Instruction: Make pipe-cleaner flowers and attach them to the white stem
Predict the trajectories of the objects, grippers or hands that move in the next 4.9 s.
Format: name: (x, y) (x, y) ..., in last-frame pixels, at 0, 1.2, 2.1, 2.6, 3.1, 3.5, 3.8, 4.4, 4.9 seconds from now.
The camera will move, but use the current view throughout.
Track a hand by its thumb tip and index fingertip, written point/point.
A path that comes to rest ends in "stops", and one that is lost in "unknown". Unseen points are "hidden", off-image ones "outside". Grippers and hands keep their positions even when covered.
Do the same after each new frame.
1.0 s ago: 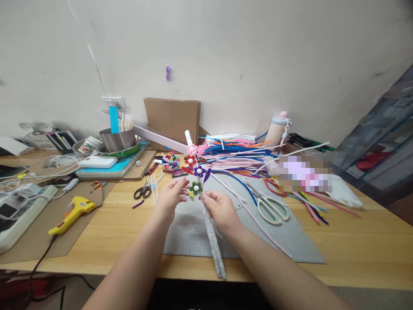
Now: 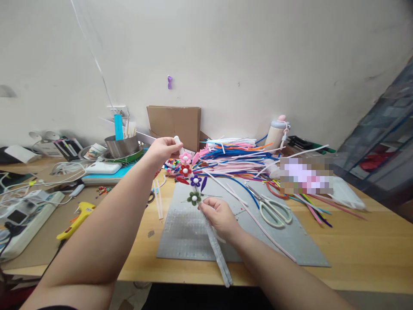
white pipe-cleaner stem with colorful flowers: (196, 196) (203, 182) (218, 263) (208, 213) (199, 203) (202, 192) (222, 237) (200, 189) (204, 213)
left hand: (186, 144)/(182, 147) (207, 197)/(207, 202) (194, 256)/(201, 260) (192, 219)/(194, 228) (190, 219)/(194, 229) (196, 210)/(199, 217) (197, 228)/(205, 235) (197, 207)/(200, 212) (197, 218)/(199, 224)
right hand: (200, 204)/(199, 210) (208, 195)/(207, 200) (210, 227)/(206, 235) (207, 242)/(207, 244) (205, 220)/(202, 226) (218, 223)/(212, 224) (214, 221)/(218, 228) (204, 217)/(202, 222) (210, 218)/(212, 223)

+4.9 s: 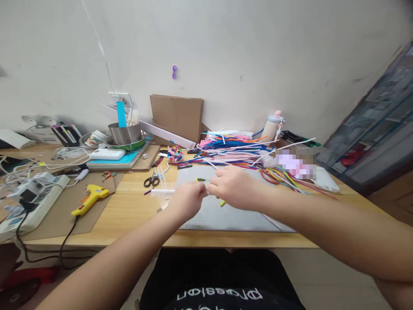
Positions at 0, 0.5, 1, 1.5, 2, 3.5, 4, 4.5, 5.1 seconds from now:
white pipe-cleaner stem with colorful flowers: (212, 187) (206, 173) (206, 165) (215, 165) (220, 162) (217, 166) stops
dark green pipe-cleaner leaf: (201, 179) (201, 179) (201, 179) (201, 179) (201, 179) (206, 166) (207, 172) stops
left hand: (205, 192)/(206, 197) (202, 187)/(198, 190) (208, 178)/(207, 182) (219, 176)/(218, 179) (223, 173)/(222, 174) (213, 168)/(213, 168) (216, 173)/(212, 173) (219, 179)/(216, 177) (218, 177)/(214, 175)

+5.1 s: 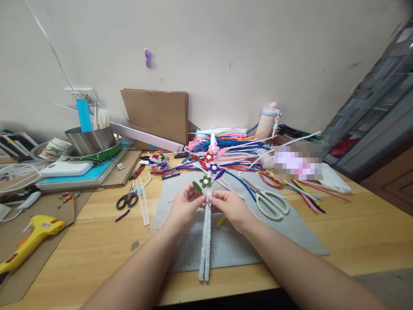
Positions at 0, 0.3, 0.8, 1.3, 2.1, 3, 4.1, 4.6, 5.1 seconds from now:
white pipe-cleaner stem with colorful flowers: (207, 182) (209, 179) (203, 186) (201, 189) (200, 193) (208, 182) (205, 186) (207, 183) (207, 183)
dark green pipe-cleaner leaf: (197, 188) (198, 188) (182, 189) (184, 190) (184, 192) (194, 191) (197, 190) (194, 190) (192, 190)
left hand: (210, 197)/(205, 192) (210, 198)/(206, 195) (197, 189)/(195, 189) (203, 192)/(199, 195) (204, 191)/(197, 196) (206, 196)/(207, 197) (208, 198)/(200, 194) (206, 198)/(201, 196) (210, 201)/(204, 198)
right hand: (208, 198)/(205, 203) (208, 197)/(205, 202) (205, 203)/(204, 209) (203, 206)/(203, 212) (203, 209)/(211, 217) (208, 198)/(207, 203) (204, 203)/(205, 208) (206, 201)/(205, 204) (206, 200)/(205, 204)

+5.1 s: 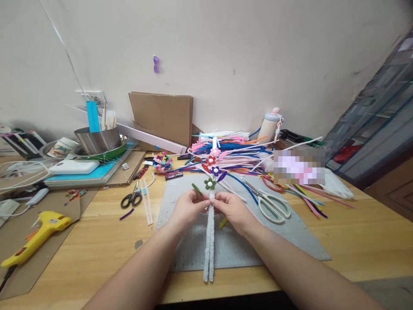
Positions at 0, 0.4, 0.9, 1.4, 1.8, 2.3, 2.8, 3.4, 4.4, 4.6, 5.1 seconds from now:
dark green pipe-cleaner leaf: (197, 189) (201, 187) (209, 190) (208, 186) (206, 188) (208, 193) (206, 191) (200, 193) stops

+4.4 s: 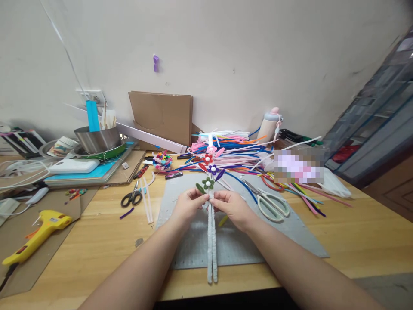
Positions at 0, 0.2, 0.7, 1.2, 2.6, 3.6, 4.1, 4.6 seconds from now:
white pipe-cleaner stem with colorful flowers: (210, 183) (209, 184) (211, 183) (211, 183) (211, 183) (218, 181) stops
left hand: (212, 196)/(208, 198) (212, 195)/(208, 200) (212, 196)/(209, 200) (214, 197)/(209, 200) (210, 194)/(208, 198) (218, 199)/(219, 204) stops
right hand: (209, 201)/(206, 203) (209, 201)/(206, 202) (210, 199)/(208, 202) (210, 201)/(208, 202) (210, 201)/(205, 200) (213, 197)/(214, 202) (215, 193)/(214, 200) (215, 193)/(216, 202)

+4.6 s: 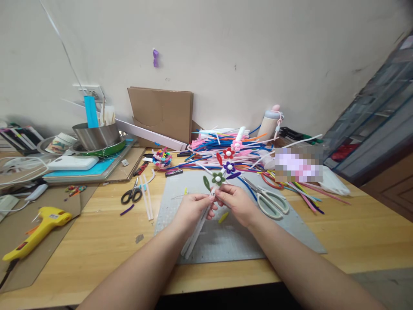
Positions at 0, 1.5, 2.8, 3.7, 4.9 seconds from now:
dark green pipe-cleaner leaf: (206, 183) (203, 181) (207, 184) (205, 192) hidden
left hand: (217, 197)/(218, 203) (213, 194)/(212, 201) (217, 198)/(211, 196) (207, 202)/(203, 204) (212, 201)/(212, 211)
right hand: (215, 191)/(216, 199) (215, 196)/(212, 198) (212, 193)/(216, 200) (218, 189)/(222, 193) (222, 203)/(225, 214)

